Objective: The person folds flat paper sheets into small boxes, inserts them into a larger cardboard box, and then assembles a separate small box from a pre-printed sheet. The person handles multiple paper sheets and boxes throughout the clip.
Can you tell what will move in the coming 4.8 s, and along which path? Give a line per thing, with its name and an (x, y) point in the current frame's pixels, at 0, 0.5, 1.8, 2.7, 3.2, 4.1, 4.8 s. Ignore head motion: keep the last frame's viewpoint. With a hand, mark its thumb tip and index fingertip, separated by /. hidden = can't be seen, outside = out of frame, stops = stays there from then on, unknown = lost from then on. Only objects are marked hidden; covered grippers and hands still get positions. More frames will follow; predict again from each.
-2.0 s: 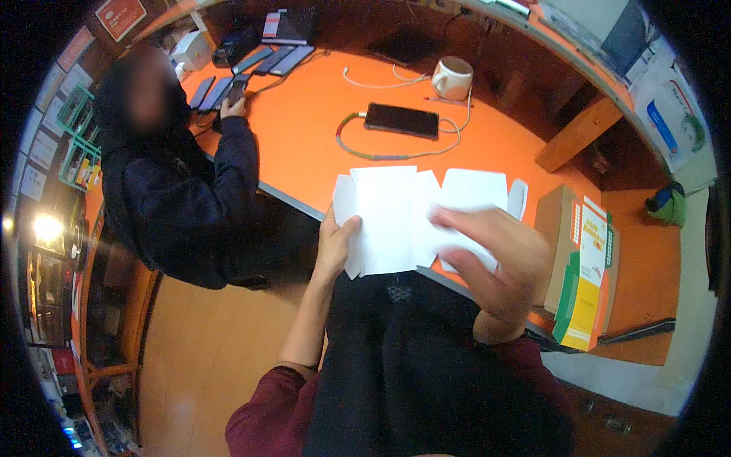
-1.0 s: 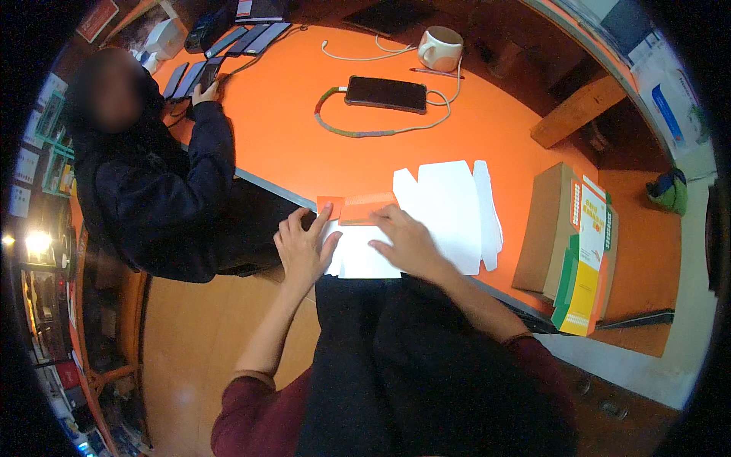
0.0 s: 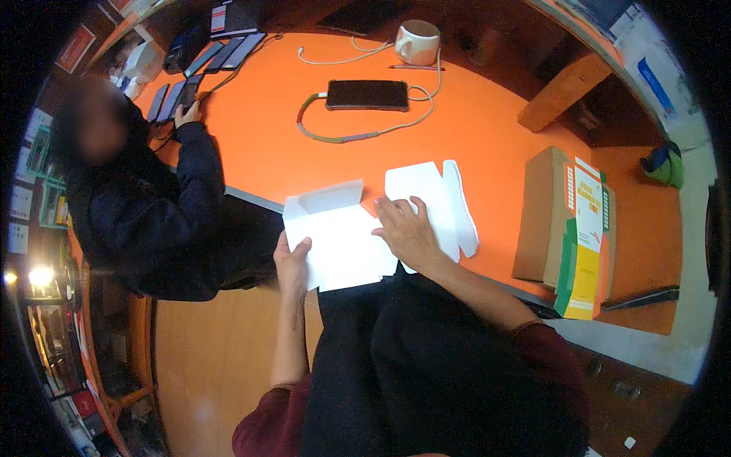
stack of flat printed box blanks: (379, 232) (366, 239) (360, 176) (396, 197) (404, 207) (391, 218) (382, 242)
left hand: (309, 238)/(300, 225) (288, 242)/(281, 227) (314, 257)/(276, 229) (321, 198)/(313, 183) (324, 232)/(319, 216) (330, 254)/(325, 234) (309, 259)/(309, 242)
right hand: (376, 224)/(378, 205) (408, 203)/(409, 183) (426, 184)/(417, 161) (351, 188)/(344, 185) (361, 221)/(356, 203) (397, 214)/(390, 196) (411, 232)/(414, 215)

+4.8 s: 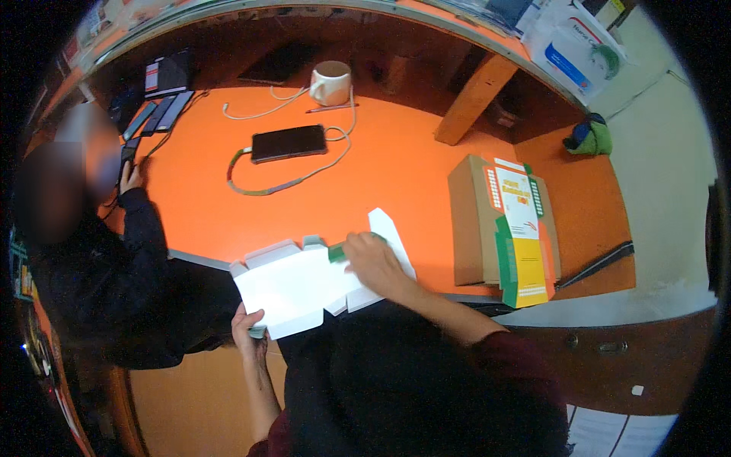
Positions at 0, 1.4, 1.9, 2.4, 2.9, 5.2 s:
stack of flat printed box blanks: (326, 281) (301, 280) outside outside stops
stack of flat printed box blanks: (521, 232) (521, 232) (521, 232) (521, 232) (500, 237) (306, 247)
left hand: (260, 310)/(257, 294) (226, 320)/(217, 297) (185, 327)/(195, 287) (245, 295)/(260, 277) (435, 276)/(438, 259) (243, 291)/(230, 280)
right hand: (349, 266)/(349, 250) (384, 259)/(388, 222) outside (516, 114)/(510, 105) (506, 247)/(522, 229) (376, 231)/(379, 225)

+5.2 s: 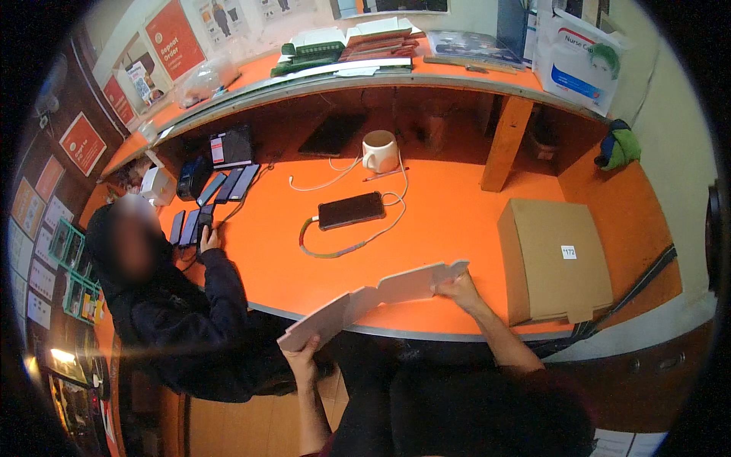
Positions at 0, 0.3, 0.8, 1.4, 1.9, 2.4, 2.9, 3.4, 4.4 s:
stack of flat printed box blanks: (368, 299) (374, 304) (407, 308) (388, 296) (364, 296) (389, 308) (402, 302) (320, 345) (389, 317)
left hand: (314, 336)/(302, 327) (325, 357)/(316, 339) (356, 344)/(353, 340) (359, 345)/(350, 329) (378, 334)/(368, 316) (399, 342)/(390, 325) (383, 323)/(373, 302) (323, 292)/(321, 286) (346, 337)/(332, 320)
right hand: (432, 283)/(435, 277) (436, 279)/(429, 271) (463, 231)/(439, 234) (447, 253)/(456, 226) (415, 293)/(396, 267) (412, 256)/(401, 259) (416, 267)/(402, 280) (359, 329)/(362, 317) (412, 299)/(413, 252)

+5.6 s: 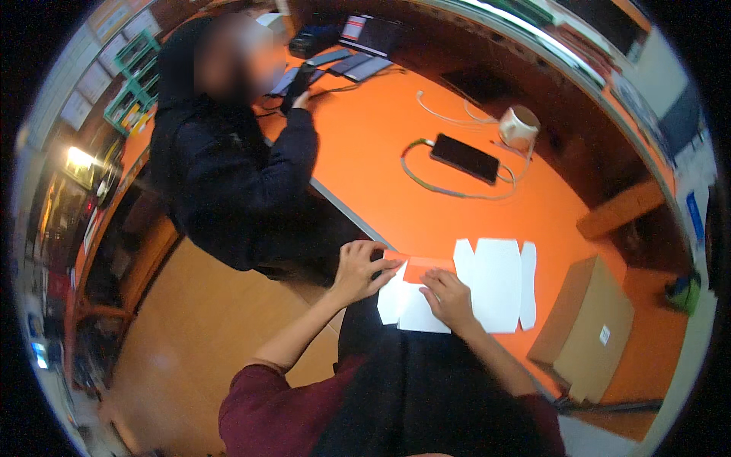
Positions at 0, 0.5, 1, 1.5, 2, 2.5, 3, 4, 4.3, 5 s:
stack of flat printed box blanks: (455, 290) (440, 280) (437, 283) (433, 286) (434, 288) (433, 286) (443, 214) (456, 264) stops
left hand: (391, 271)/(394, 260) (380, 275)/(364, 241) (370, 271)/(363, 238) (374, 270)/(362, 227) (375, 270)/(371, 244) (374, 268)/(370, 245) (403, 299)/(366, 254) (386, 223)/(390, 211) (386, 233)/(389, 217) (400, 281)/(375, 233)
right hand: (424, 291)/(427, 280) (458, 265)/(457, 236) (454, 286)/(460, 270) (483, 269)/(486, 262) (500, 282)/(506, 262) (490, 310)/(504, 292) (491, 246)/(482, 226) (411, 237)/(409, 212) (417, 241)/(417, 222) (423, 238)/(418, 226)

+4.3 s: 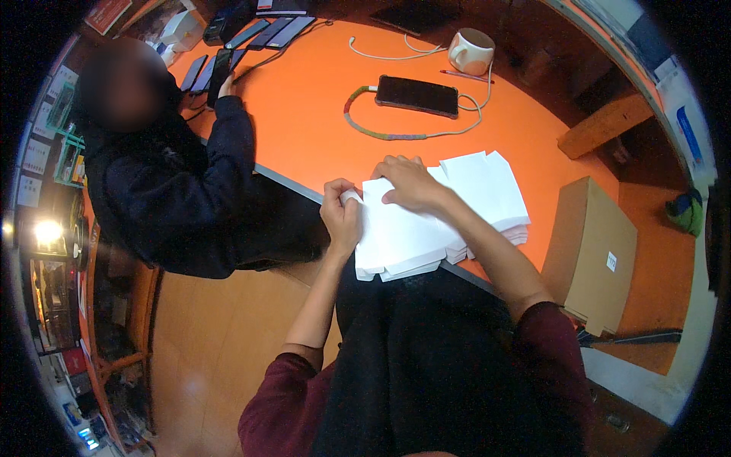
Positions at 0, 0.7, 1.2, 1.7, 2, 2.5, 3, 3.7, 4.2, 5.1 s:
stack of flat printed box blanks: (440, 217) (433, 219) (445, 227) (446, 236) (446, 239) (445, 237) (447, 241) (434, 218) (424, 232) (416, 235)
left hand: (350, 199)/(348, 181) (378, 248)/(337, 203) (391, 251)/(338, 202) (367, 221)/(356, 199) (371, 238)/(378, 223) (364, 250)/(341, 222) (379, 258)/(375, 232) (369, 250)/(362, 230) (361, 253)/(351, 229) (344, 251)/(335, 228)
right hand: (385, 199)/(380, 178) (391, 194)/(382, 181) (391, 204)/(375, 189) (391, 245)/(392, 231) (398, 269)/(399, 233) (398, 265)/(396, 229) (431, 230)/(424, 197) (429, 234)/(428, 221) (461, 186)/(462, 169) (487, 195)/(487, 176)

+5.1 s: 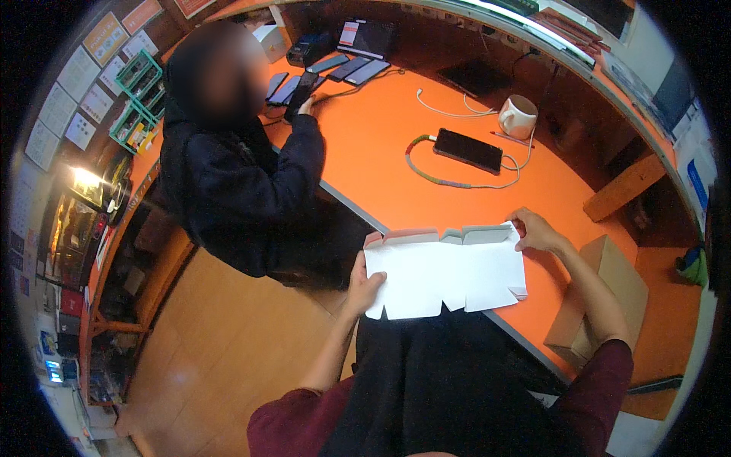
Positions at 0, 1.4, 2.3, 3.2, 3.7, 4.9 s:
stack of flat printed box blanks: (448, 272) (446, 241) outside outside stops
left hand: (382, 273)/(378, 252) (360, 244)/(350, 208) (529, 256)/(544, 240) (527, 179)/(535, 164) outside outside
right hand: (515, 247)/(517, 230) (525, 242)/(520, 216) (592, 14)/(603, 20) (578, 23)/(593, 25) (584, 24)/(588, 29) (570, 24)/(574, 29)

